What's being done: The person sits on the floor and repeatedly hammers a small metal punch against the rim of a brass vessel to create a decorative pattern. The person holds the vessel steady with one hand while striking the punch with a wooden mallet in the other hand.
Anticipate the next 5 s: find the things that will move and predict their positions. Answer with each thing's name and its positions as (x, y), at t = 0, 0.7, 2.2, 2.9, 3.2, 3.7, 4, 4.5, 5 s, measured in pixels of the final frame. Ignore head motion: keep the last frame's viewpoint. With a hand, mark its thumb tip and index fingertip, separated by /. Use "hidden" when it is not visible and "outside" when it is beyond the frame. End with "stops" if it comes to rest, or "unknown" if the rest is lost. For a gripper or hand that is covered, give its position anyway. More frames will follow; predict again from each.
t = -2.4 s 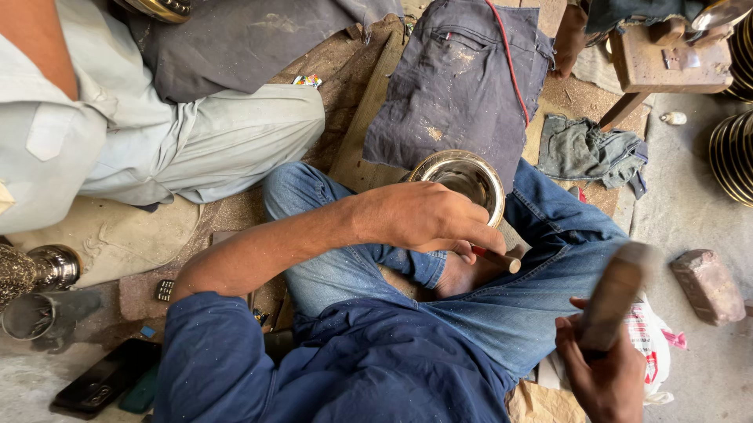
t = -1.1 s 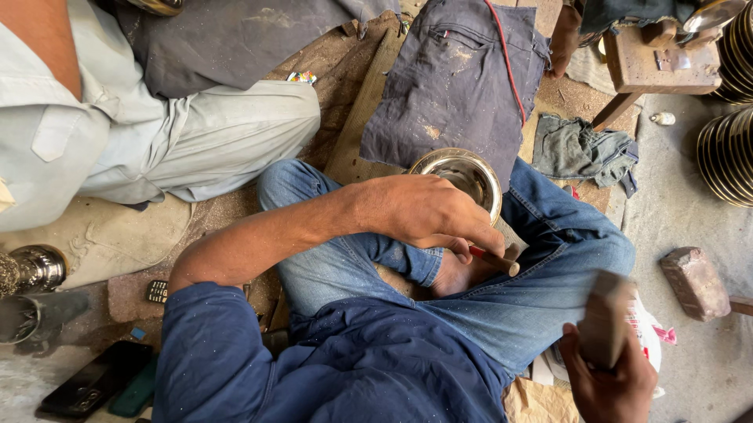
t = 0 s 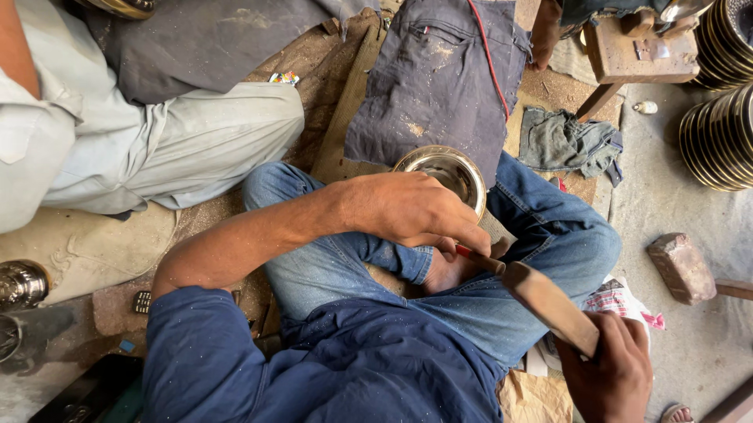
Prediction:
metal punch with red band: (480, 258) (481, 259) (464, 254) (463, 258) (464, 260) (464, 259) (466, 262) (472, 257) (473, 251)
wooden stick mallet: (559, 315) (558, 312) (651, 321) (554, 309) (602, 320) (553, 311) (589, 320) (570, 296) (567, 280)
left hand: (449, 263)/(490, 254) (451, 263)/(488, 254) (439, 259)/(471, 247) (439, 259)/(470, 254) (438, 261)/(469, 256) (439, 261)/(470, 258) (442, 263)/(475, 258) (447, 264)/(479, 254) (447, 259)/(476, 244)
right hand: (559, 338)/(580, 322) (559, 333)/(582, 319) (564, 308)/(580, 307) (565, 318)/(586, 310) (559, 318)/(579, 309) (569, 324)/(590, 314) (559, 327)/(590, 310) (579, 319)/(602, 306) (568, 306)/(589, 296)

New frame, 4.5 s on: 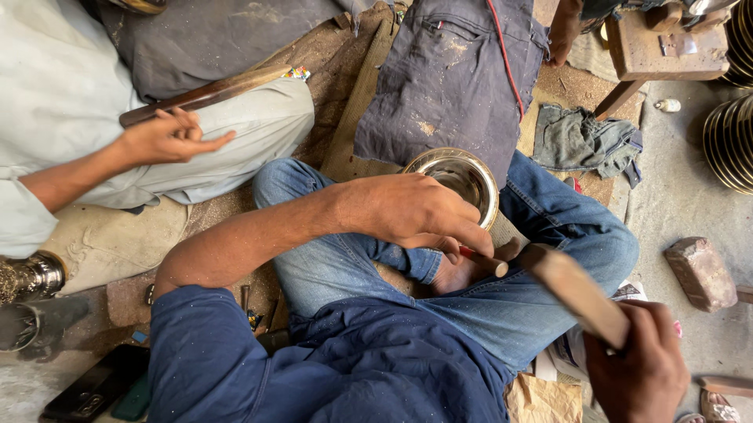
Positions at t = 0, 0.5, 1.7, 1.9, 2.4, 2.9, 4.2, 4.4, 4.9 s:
small engraved brass vessel: (451, 192) (451, 192) (454, 203) (444, 206) (450, 204) stops
metal punch with red band: (482, 260) (483, 253) (390, 218) (382, 232) (385, 241) (369, 252) (396, 203) (444, 202) (429, 245)
wooden stick mallet: (580, 300) (577, 283) (533, 204) (516, 180) (501, 153) (577, 232) (621, 286) (596, 282) (610, 282)
left hand: (456, 266)/(489, 256) (456, 260)/(487, 247) (407, 223)/(416, 229) (400, 233)/(408, 238) (406, 241)/(417, 252) (389, 250)/(389, 257) (408, 219)/(405, 205) (452, 226)/(463, 198) (447, 250)/(447, 232)
right hand: (589, 323)/(613, 311) (578, 310)/(599, 301) (502, 221)/(496, 195) (489, 202)/(481, 195) (485, 188)/(473, 185) (554, 240)/(561, 216) (556, 285)/(566, 284) (537, 288)/(546, 283) (553, 306)/(573, 294)

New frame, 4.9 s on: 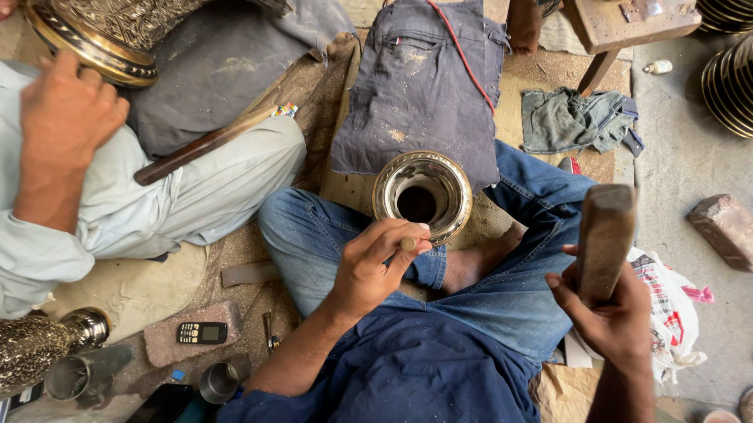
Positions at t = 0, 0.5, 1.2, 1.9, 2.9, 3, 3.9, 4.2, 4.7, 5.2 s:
metal punch with red band: (407, 244) (404, 247) (400, 250) (396, 242) (396, 244) (396, 244) hidden hidden (386, 227) (389, 221)
wooden stick mallet: (604, 249) (554, 284) (525, 285) (672, 268) (532, 282) (533, 275) (525, 244) (521, 252) (542, 209) (546, 195)
left hand: (427, 246)/(420, 229) (419, 245)/(422, 227) (418, 248)/(428, 231) (414, 242)/(415, 225) (403, 246)/(421, 231) (413, 249)/(420, 238) (410, 239)/(410, 219) (412, 239)/(410, 225) (403, 232)/(399, 220) (405, 235)/(406, 213)
right hand: (552, 283)/(570, 267) (594, 318)/(558, 242) (582, 313)/(567, 258) (552, 285)/(556, 277) (586, 302)/(574, 245) (602, 296)/(586, 255) (569, 271)/(576, 217) (591, 272)/(586, 238) (596, 254)/(603, 200) (558, 258)/(594, 204)

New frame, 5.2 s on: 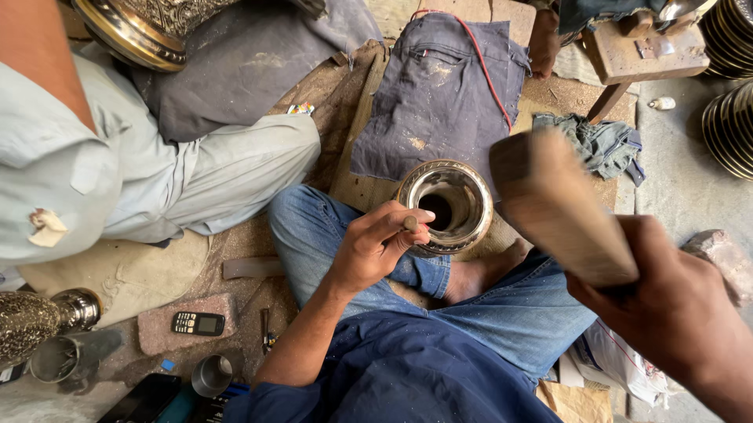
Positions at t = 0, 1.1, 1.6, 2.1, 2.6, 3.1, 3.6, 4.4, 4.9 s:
metal punch with red band: (408, 226) (397, 214) (407, 221) (407, 213) (407, 204) (414, 209) (392, 203) (411, 206) (402, 214)
wooden stick mallet: (565, 211) (566, 200) (555, 216) (534, 243) (675, 183) (526, 223) (534, 225) (524, 216) (547, 229)
left hand: (423, 241)/(426, 219) (415, 228)/(413, 215) (418, 235)/(426, 215) (418, 231)/(430, 227) (416, 223)/(427, 202) (419, 225)/(431, 205) (413, 218)/(414, 205) (420, 218)/(421, 205) (418, 217)/(422, 209)
right hand: (572, 273)/(612, 223) (600, 267)/(626, 207) (580, 281)/(606, 205) (601, 281)/(579, 222) (585, 278)/(589, 213) (570, 284)/(575, 220) (594, 272)/(582, 211) (584, 258)/(582, 211) (596, 277)/(601, 227)

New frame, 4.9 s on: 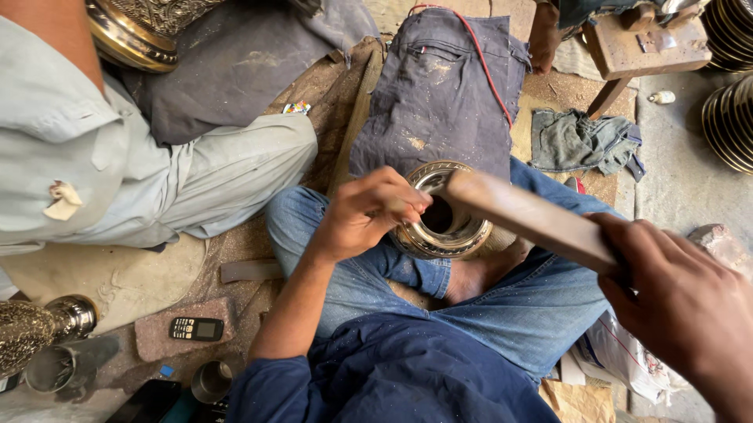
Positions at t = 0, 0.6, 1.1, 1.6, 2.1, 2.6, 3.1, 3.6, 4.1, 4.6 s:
metal punch with red band: (400, 211) (512, 215) (517, 220) (520, 222) (524, 223) (522, 220) (520, 213) (506, 216) (510, 231) (513, 234)
wooden stick mallet: (547, 227) (633, 261) (734, 289) (596, 272) (623, 271) (591, 267) (633, 248) (673, 237) (600, 298) (611, 285)
left hand: (417, 214)/(421, 206) (509, 234)/(519, 204) (511, 236)/(524, 207) (512, 241)/(524, 211) (514, 241)/(526, 211) (512, 242)/(529, 211) (513, 232)/(522, 205) (502, 238)/(512, 208) (500, 251)/(516, 221) (500, 253)/(517, 222)
right hand: (596, 275)/(602, 224) (608, 316)/(649, 283) (636, 305)/(676, 285) (619, 338)/(644, 294) (619, 322)/(647, 287) (611, 331)/(630, 295) (621, 298)/(662, 274) (622, 291)/(657, 279) (603, 336)/(627, 299) (595, 328)/(629, 299)

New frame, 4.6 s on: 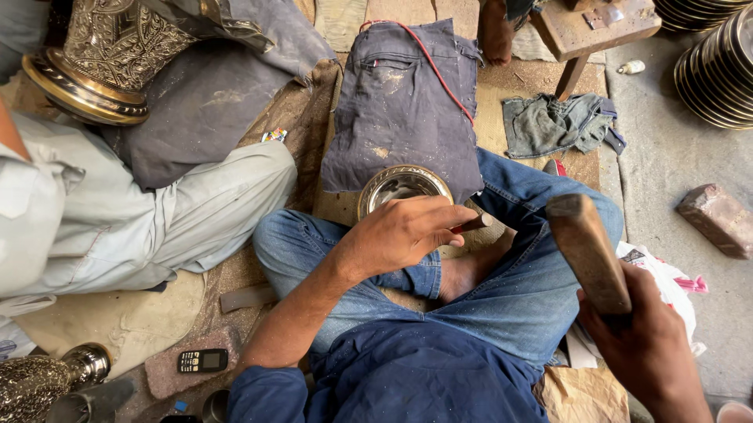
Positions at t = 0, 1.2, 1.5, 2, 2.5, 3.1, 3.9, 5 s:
wooden stick mallet: (591, 258) (561, 259) (577, 249) (568, 242) (588, 246) (588, 270) (592, 264) (646, 260)
left hand: (462, 245)/(473, 212) (454, 236)/(479, 210) (462, 235)/(475, 204) (462, 232)/(469, 202) (454, 249)/(465, 221) (449, 250)/(468, 225) (451, 250)/(470, 227) (455, 238)/(473, 212)
right hand: (582, 304)/(611, 269) (585, 310)/(601, 274) (598, 302)/(620, 271) (593, 296)/(613, 254) (601, 293)/(629, 256) (574, 313)/(603, 283) (572, 301)/(603, 277) (582, 275)/(601, 263)

